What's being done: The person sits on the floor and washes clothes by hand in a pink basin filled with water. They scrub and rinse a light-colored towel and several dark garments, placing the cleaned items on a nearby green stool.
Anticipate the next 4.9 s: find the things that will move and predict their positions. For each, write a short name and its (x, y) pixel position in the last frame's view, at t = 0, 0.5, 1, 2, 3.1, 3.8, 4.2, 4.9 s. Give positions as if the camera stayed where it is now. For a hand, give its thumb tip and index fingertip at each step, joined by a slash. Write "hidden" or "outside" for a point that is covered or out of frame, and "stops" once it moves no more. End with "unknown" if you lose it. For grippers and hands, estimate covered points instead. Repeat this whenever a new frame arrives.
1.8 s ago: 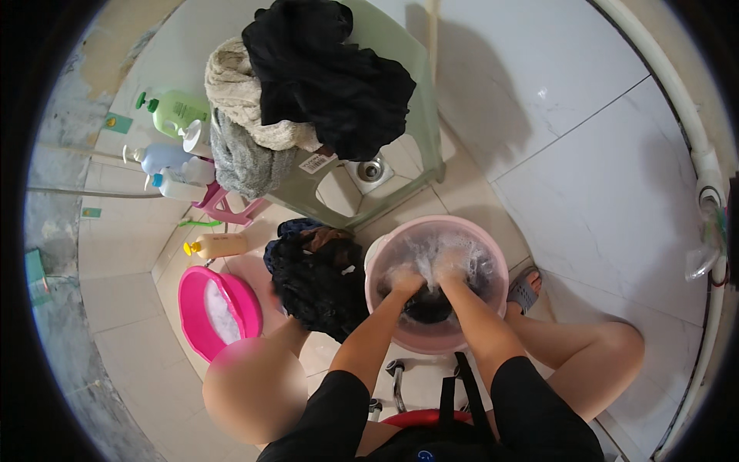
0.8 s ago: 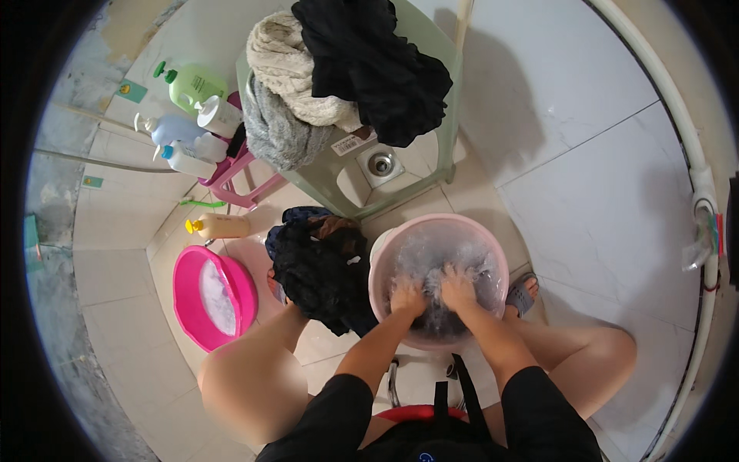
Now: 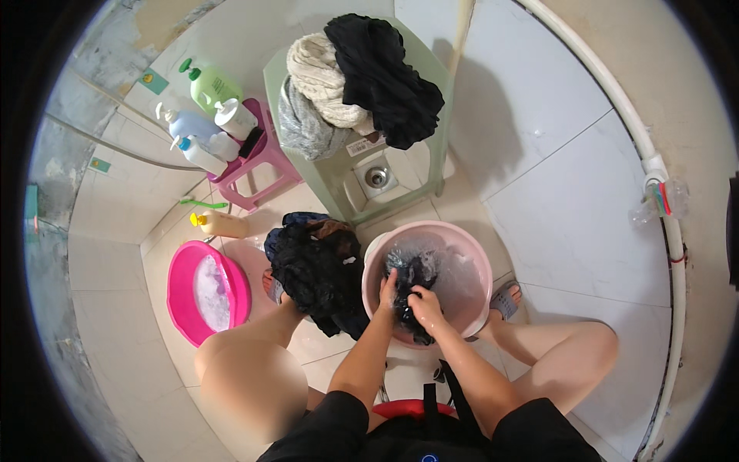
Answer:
wet black garment: (416, 289) (428, 282) (435, 299) (424, 304) (455, 319) (416, 287) (425, 277) (426, 310)
left hand: (395, 271)/(395, 270) (410, 286)/(397, 268) (410, 294)/(407, 289) (403, 311)/(398, 291) (360, 288)/(361, 269) (404, 309)/(400, 282) (415, 303)/(410, 294) (414, 311)/(409, 306)
right hand: (410, 297)/(411, 291) (445, 282)/(451, 267) (423, 289)/(422, 278) (444, 321)/(451, 289) (550, 270)/(539, 262) (441, 308)/(438, 288) (415, 316)/(420, 305) (443, 283)/(457, 275)

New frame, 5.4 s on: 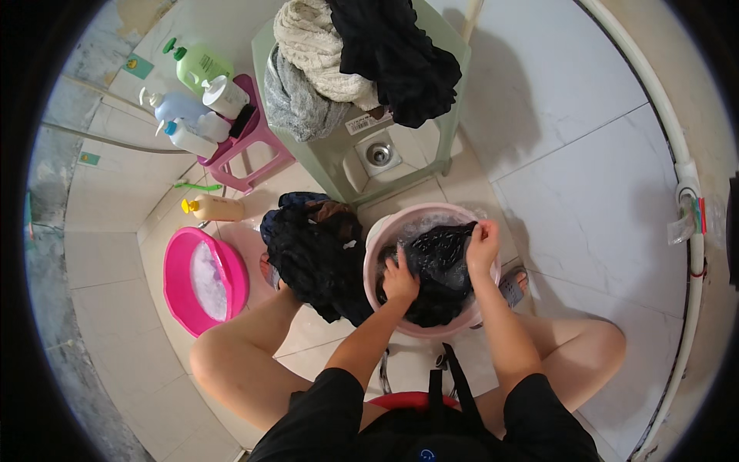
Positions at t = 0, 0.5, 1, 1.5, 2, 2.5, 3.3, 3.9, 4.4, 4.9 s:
wet black garment: (436, 273) (430, 294) (438, 288) (429, 270) (430, 287) (430, 279) (436, 279) (428, 294) (423, 272) (421, 263)
left hand: (414, 277)/(402, 248) (414, 275)/(415, 266) (405, 253)/(408, 248) (398, 253)/(393, 244) (415, 270)/(399, 260) (419, 286)/(405, 275) (404, 253)/(418, 253) (414, 278)/(407, 269) (409, 260)/(403, 260) (427, 269)/(426, 247)
right hand: (470, 225)/(476, 219) (436, 255)/(446, 245) (424, 257)/(435, 246) (451, 225)/(455, 231) (443, 268)/(466, 247) (434, 258)/(453, 242) (401, 264)/(409, 264) (430, 272)/(431, 263) (426, 230)/(426, 224) (408, 290)/(410, 273)

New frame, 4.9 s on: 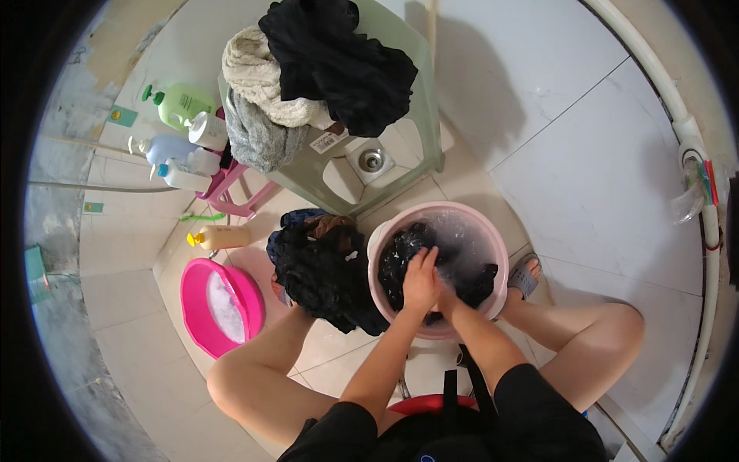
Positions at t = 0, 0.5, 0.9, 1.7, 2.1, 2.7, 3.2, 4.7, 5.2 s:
wet black garment: (425, 266) (424, 276) (423, 270) (436, 289) (426, 294) (431, 274) (436, 269) (435, 278) (429, 286)
left hand: (430, 271)/(425, 250) (435, 301)/(420, 278) (437, 313)/(442, 293) (412, 283)/(412, 282) (430, 261)/(426, 251) (432, 261)/(426, 245) (424, 269)/(416, 256) (430, 274)/(423, 260) (418, 253)/(416, 248)
right hand: (417, 294)/(417, 277) (455, 275)/(467, 258) (442, 243)/(448, 221) (461, 261)/(471, 261) (441, 262)/(451, 256) (460, 252)/(465, 255) (479, 250)/(469, 248) (445, 264)/(441, 246) (439, 249)/(447, 251)

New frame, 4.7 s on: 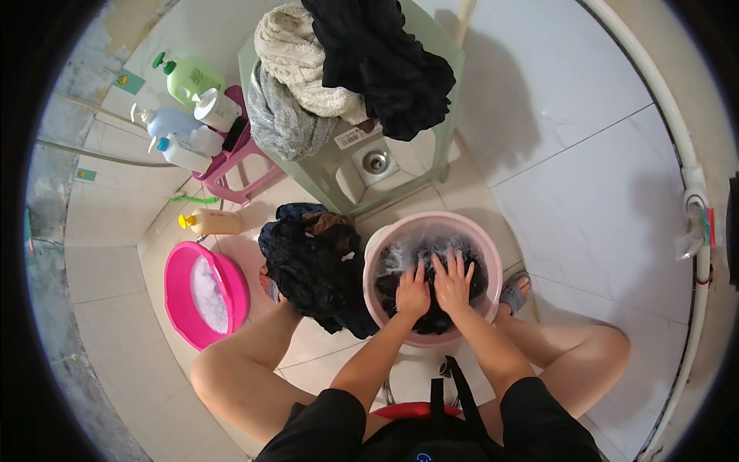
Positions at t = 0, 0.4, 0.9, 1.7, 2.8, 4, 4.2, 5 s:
wet black garment: (431, 286) (423, 293) (431, 281) (441, 269) (430, 275) (435, 279) (424, 265) (427, 268)
left hand: (425, 282)/(420, 266) (416, 259)/(414, 254) (415, 262)/(408, 261) (426, 293)/(427, 286) (424, 338)/(413, 323) (390, 283)/(381, 264) (398, 261)/(393, 239) (416, 273)/(410, 259)
right hand: (442, 273)/(440, 255) (437, 258)/(444, 260) (451, 249)/(456, 245) (442, 304)/(447, 299) (433, 321)/(437, 314) (493, 274)/(494, 259) (453, 262)/(457, 245) (422, 263)/(435, 247)

